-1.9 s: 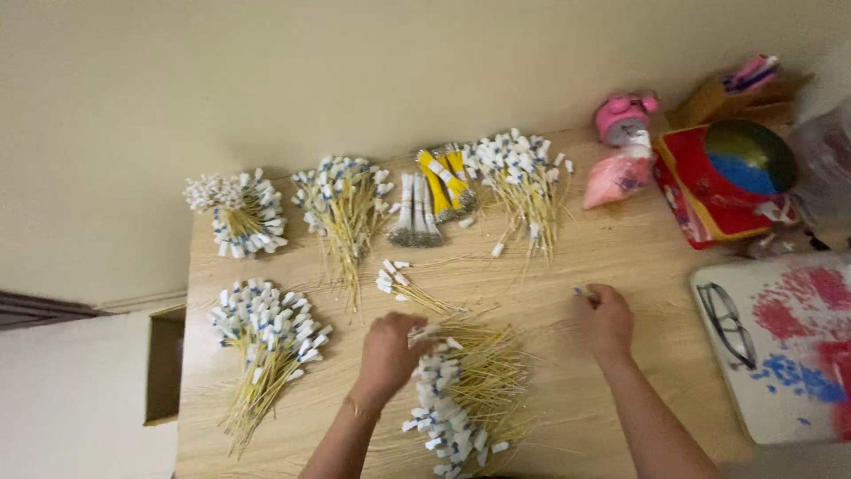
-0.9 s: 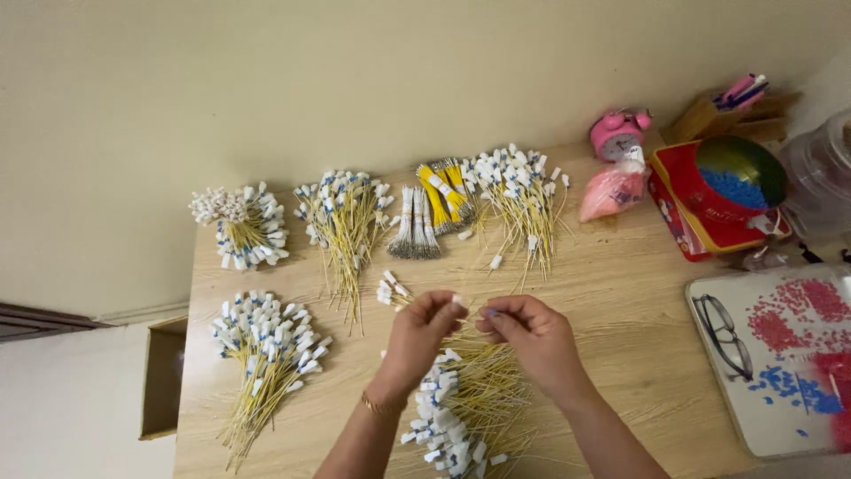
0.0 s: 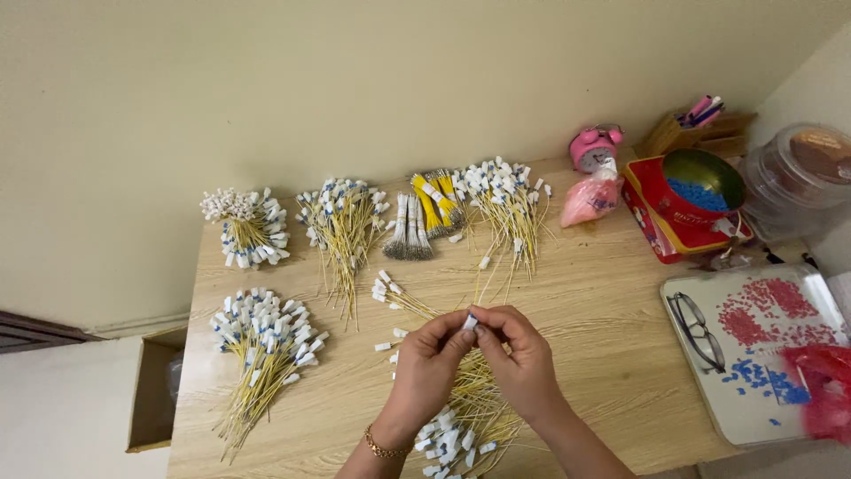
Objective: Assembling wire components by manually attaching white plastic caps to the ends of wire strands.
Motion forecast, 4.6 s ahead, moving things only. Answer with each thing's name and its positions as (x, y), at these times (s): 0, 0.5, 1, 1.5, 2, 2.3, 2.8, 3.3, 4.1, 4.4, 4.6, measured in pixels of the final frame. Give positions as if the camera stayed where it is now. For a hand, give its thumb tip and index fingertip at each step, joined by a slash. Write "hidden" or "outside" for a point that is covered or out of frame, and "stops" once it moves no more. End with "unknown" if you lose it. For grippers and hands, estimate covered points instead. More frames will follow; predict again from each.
yellow wire with white cap: (471, 322) (449, 356) hidden hidden hidden hidden hidden hidden hidden hidden hidden
yellow wire with white cap: hidden hidden hidden hidden (396, 258) (391, 281) (405, 321) (440, 323) (458, 331) (463, 334) (466, 337)
left hand: (471, 337)/(479, 318) (449, 359)/(445, 376) (400, 308)/(396, 303) (416, 295)/(419, 288) (405, 271)/(405, 266) (388, 294)/(385, 281) (401, 324)/(401, 316) (430, 326)/(435, 321) (457, 339)/(459, 323) (461, 342)/(464, 326) (465, 346)/(468, 330)
right hand: (478, 335)/(471, 315) (477, 376)/(468, 362) (509, 381)/(503, 363) (484, 343)/(476, 324) (472, 341)/(477, 337) (476, 327)/(477, 330) (654, 325)/(659, 318) (734, 368)/(743, 376) (490, 335)/(479, 324) stops

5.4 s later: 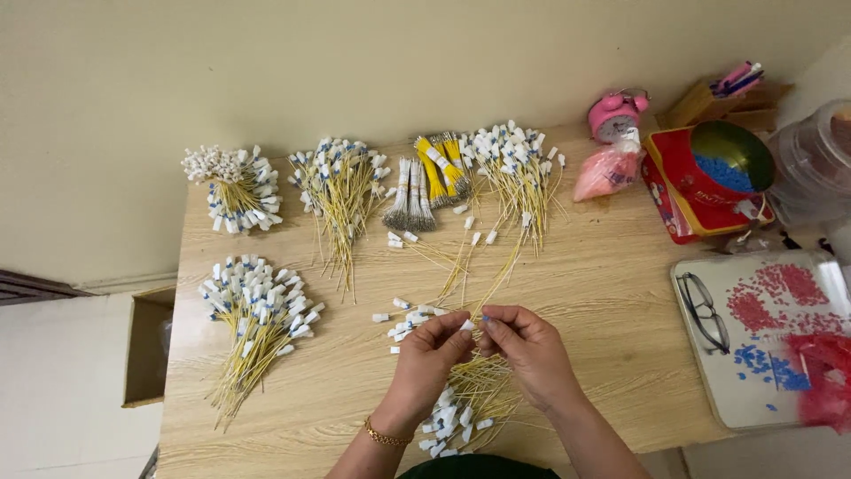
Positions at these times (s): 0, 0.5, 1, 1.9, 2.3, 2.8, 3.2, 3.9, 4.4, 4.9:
yellow wire with white cap: (469, 222) (469, 222) (469, 222) (469, 222) (469, 222) (469, 222) (465, 231) (453, 256) (478, 303) (485, 319)
left hand: (466, 337)/(467, 321) (470, 341)/(472, 324) (471, 338)/(475, 327) (470, 331)/(476, 315) (464, 341)/(472, 330) (461, 249)/(459, 248) (490, 231)/(488, 223) (457, 265)/(459, 250) (471, 314)/(469, 308) (486, 330)/(491, 311)
right hand: (491, 327)/(483, 314) (491, 330)/(489, 320) (477, 334)/(473, 323) (481, 335)/(473, 311) (475, 350)/(463, 327) (597, 346)/(600, 324) (777, 390)/(781, 380) (677, 303)/(671, 294) (500, 309)/(496, 296) (498, 324)/(490, 312)

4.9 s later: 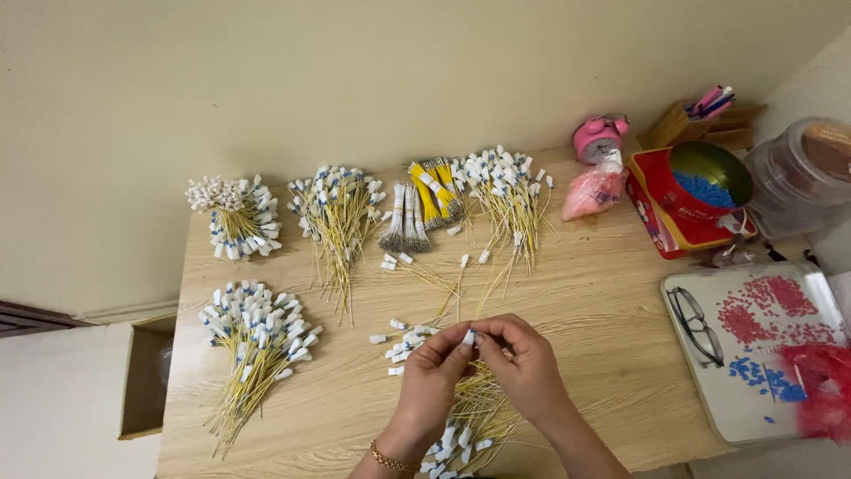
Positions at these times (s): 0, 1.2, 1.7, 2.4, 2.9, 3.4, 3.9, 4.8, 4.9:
yellow wire with white cap: (464, 261) (464, 261) (469, 284) (479, 325) (479, 349) (476, 350) hidden hidden hidden
yellow wire with white cap: (406, 258) (406, 258) (406, 258) (406, 258) (406, 258) (406, 258) (406, 258) (432, 299) (435, 308)
left hand: (469, 350)/(474, 330) (455, 288)/(467, 283) (466, 277)/(473, 269) (484, 336)/(487, 327) (485, 368)/(492, 349) (476, 363)/(488, 347) (426, 324)/(425, 319) (441, 309)/(432, 301) (443, 319)/(439, 305)
right hand: (480, 343)/(473, 332) (673, 377)/(682, 359) (781, 439)/(780, 438) (511, 332)/(500, 325) (495, 352)/(488, 342) (485, 364)/(476, 344) (530, 372)/(530, 349) (753, 391)/(760, 398) (759, 386)/(757, 389)

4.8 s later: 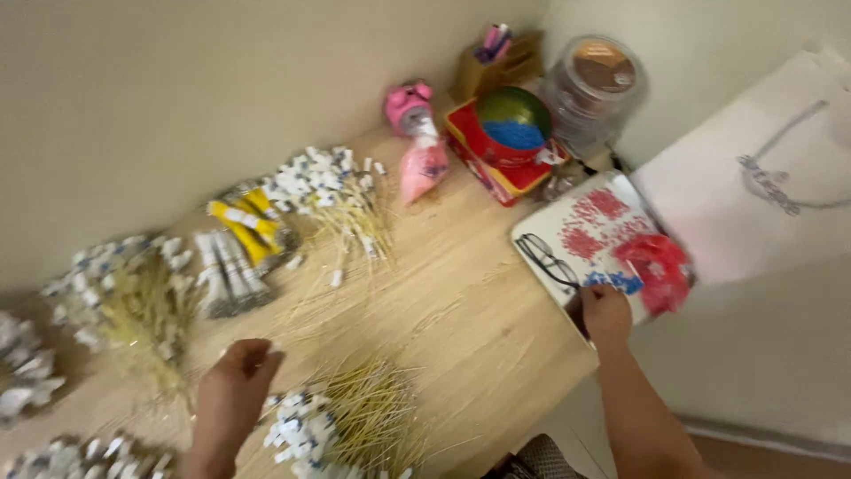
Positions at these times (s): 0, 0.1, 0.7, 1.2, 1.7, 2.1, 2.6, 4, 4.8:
yellow wire with white cap: (274, 349) (270, 364) (275, 420) (279, 427) (287, 433) (296, 427) (294, 417) hidden hidden
yellow wire with white cap: (221, 344) (221, 344) (221, 344) (221, 344) (221, 344) (221, 344) (221, 344) (252, 353) (284, 394)
left hand: (278, 361)/(270, 354) (276, 377)/(270, 360) (284, 424)/(292, 403) (292, 437)/(299, 417) (307, 439)/(309, 418) (308, 433)/(311, 412) (307, 422)/(313, 400) (246, 373)/(241, 364) (287, 404)/(286, 391)
right hand: (584, 290)/(591, 293) (586, 285)/(586, 287) (323, 392)/(313, 379) (332, 402)/(320, 390) (313, 421)/(301, 414) (322, 426)/(304, 415) (320, 425)/(302, 412) (595, 299)/(599, 295) (575, 284)/(578, 277)

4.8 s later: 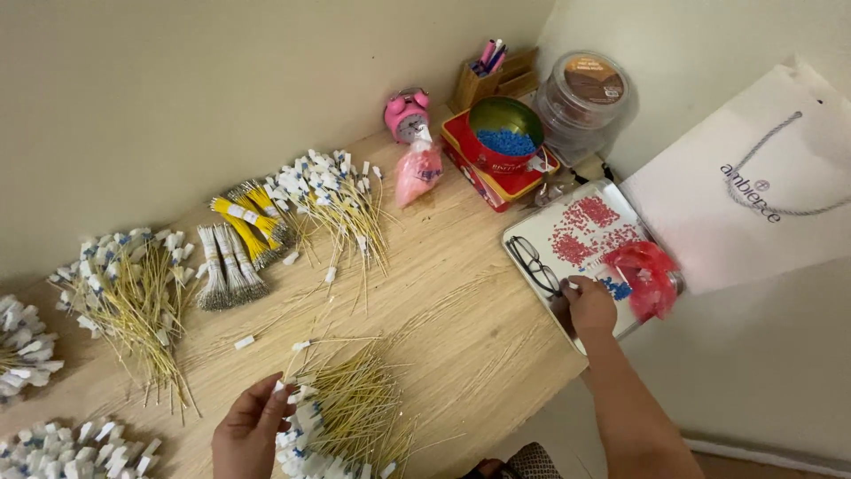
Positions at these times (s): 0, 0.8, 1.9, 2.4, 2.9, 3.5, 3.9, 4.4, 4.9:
yellow wire with white cap: (279, 386) (279, 405) (261, 424) hidden hidden hidden hidden hidden hidden
yellow wire with white cap: (245, 342) (245, 342) (245, 342) (245, 342) (240, 360) (287, 387) (325, 370) (317, 386) (323, 392)
left hand: (281, 395)/(280, 383) (310, 398)/(313, 381) (300, 408)/(306, 394) (265, 376)/(246, 362) (247, 367)/(241, 361) (295, 392)/(286, 388) (315, 384)/(311, 377) (273, 419)/(292, 406) (295, 429)/(308, 402)
right hand: (567, 288)/(570, 282) (337, 384)/(327, 373) (314, 412)/(295, 400) (486, 307)/(484, 291) (594, 283)/(594, 279) (590, 265)/(595, 270) (459, 291)/(457, 276) (303, 405)/(294, 398) (296, 414)/(285, 402)

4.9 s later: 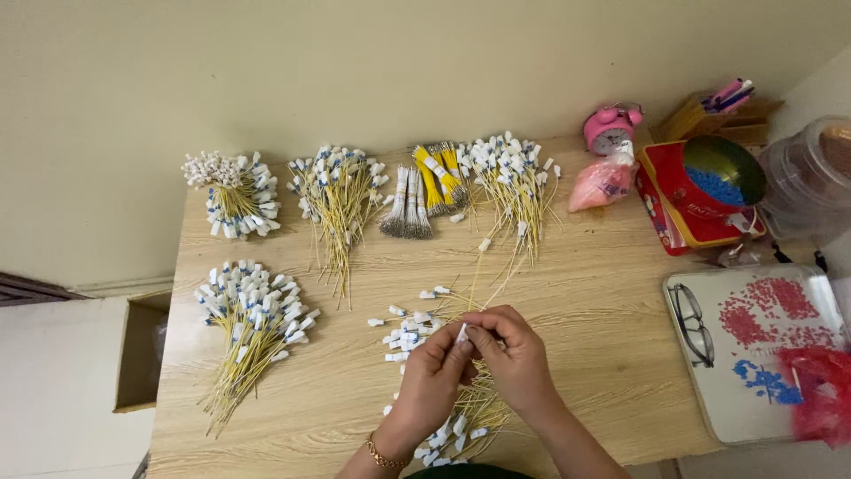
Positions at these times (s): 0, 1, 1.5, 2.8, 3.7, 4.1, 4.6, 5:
pile of white-capped yellow wires: (468, 399) (468, 399) (447, 371) (433, 344) (451, 339) (472, 331) (496, 327) (482, 324)
left hand: (471, 346)/(484, 331) (385, 332)/(388, 303) (399, 331)/(404, 310) (430, 416)/(402, 359) (455, 354)/(410, 342) (445, 325)/(437, 294) (454, 331)/(463, 290) (465, 426)/(449, 423)
right hand: (471, 334)/(465, 321) (508, 398)/(503, 365) (457, 425)/(457, 363) (432, 313)/(432, 289) (464, 360)/(468, 330) (468, 399)/(460, 350) (483, 409)/(473, 370) (510, 388)/(503, 379)

